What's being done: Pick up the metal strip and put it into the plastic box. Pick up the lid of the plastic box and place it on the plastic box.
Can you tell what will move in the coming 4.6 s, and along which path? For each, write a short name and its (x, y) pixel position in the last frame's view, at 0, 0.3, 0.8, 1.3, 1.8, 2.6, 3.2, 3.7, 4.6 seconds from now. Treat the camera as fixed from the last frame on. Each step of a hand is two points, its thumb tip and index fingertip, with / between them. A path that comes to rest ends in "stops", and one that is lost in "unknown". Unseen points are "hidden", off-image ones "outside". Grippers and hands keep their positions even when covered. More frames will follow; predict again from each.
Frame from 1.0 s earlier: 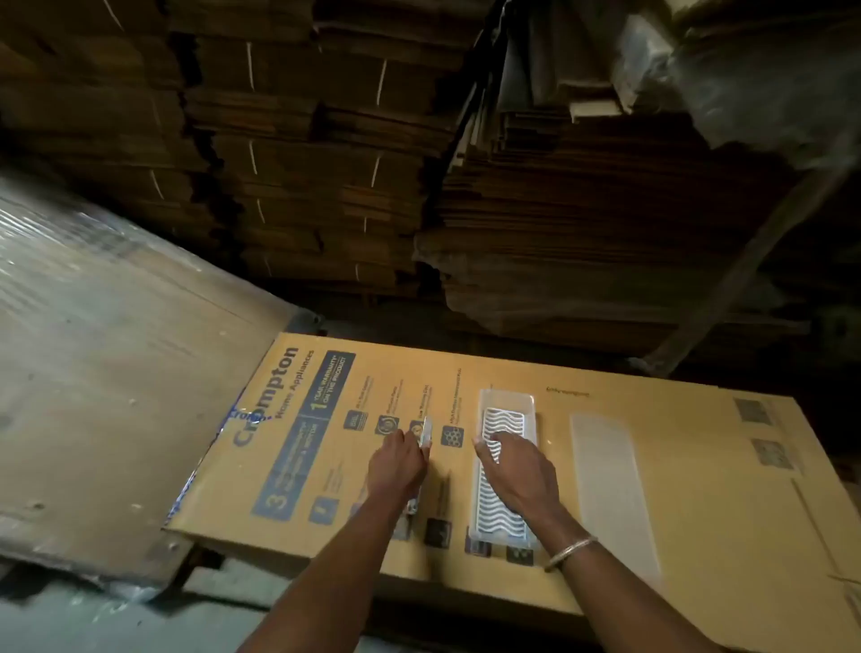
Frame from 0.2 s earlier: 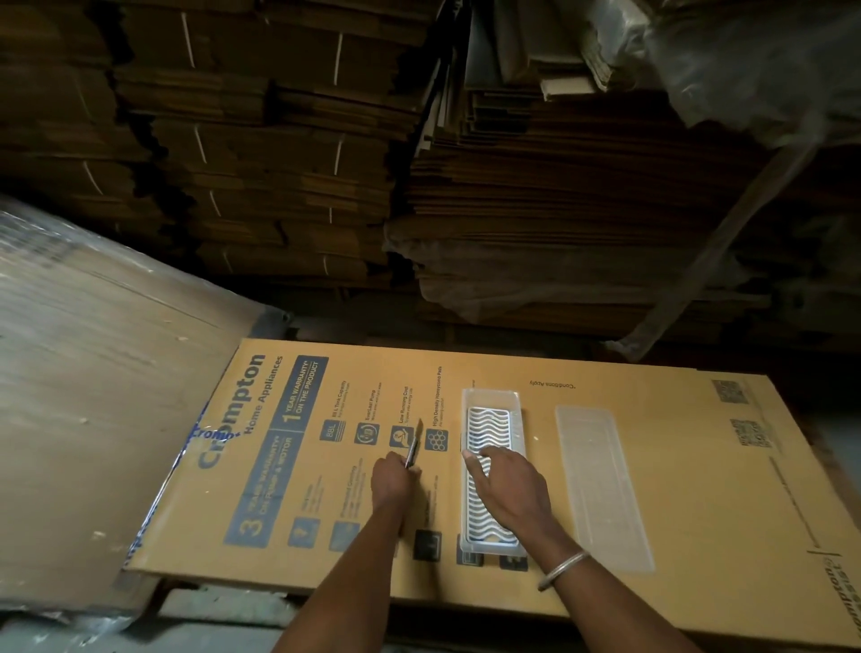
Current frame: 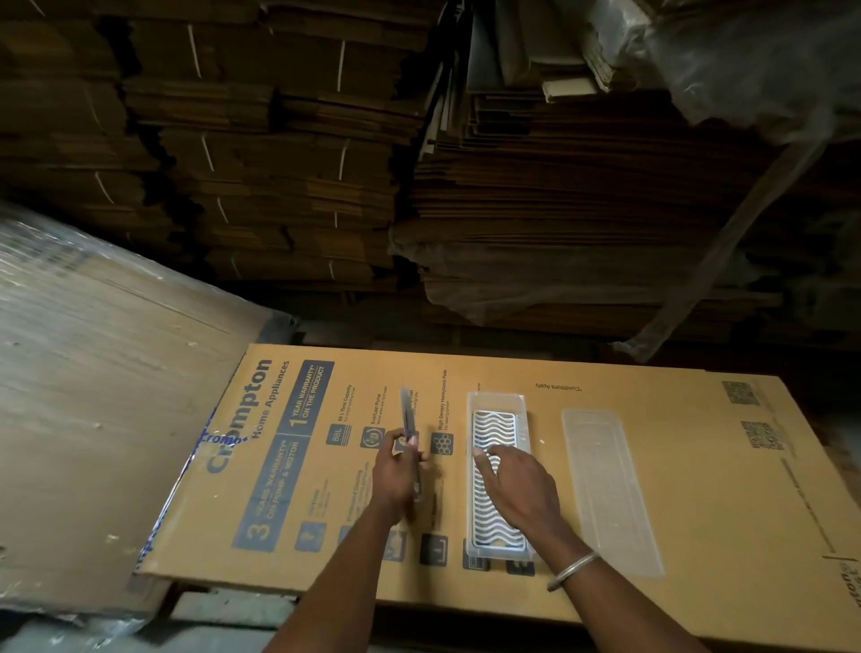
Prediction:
metal strip: (412, 442) (413, 410) (424, 421) (499, 460) (503, 470) (499, 480) stops
translucent plastic lid: (611, 489) (611, 489) (611, 489) (611, 489) (611, 489) (591, 474) (504, 475) stops
left hand: (416, 438)/(414, 438) (416, 419)/(404, 401) (433, 439)/(420, 401) (493, 462)/(496, 468) (495, 479)/(494, 466) (475, 449)/(456, 430) (461, 507)/(464, 488) (476, 543)/(462, 475) (478, 529)/(477, 428)
right hand: (478, 448)/(488, 447) (477, 440)/(487, 443) (477, 441)/(484, 443) (552, 450)/(556, 454) (597, 466)/(599, 478) (553, 485)/(599, 449) (464, 487)/(515, 442) (512, 478)/(511, 433) (503, 457)/(515, 394)

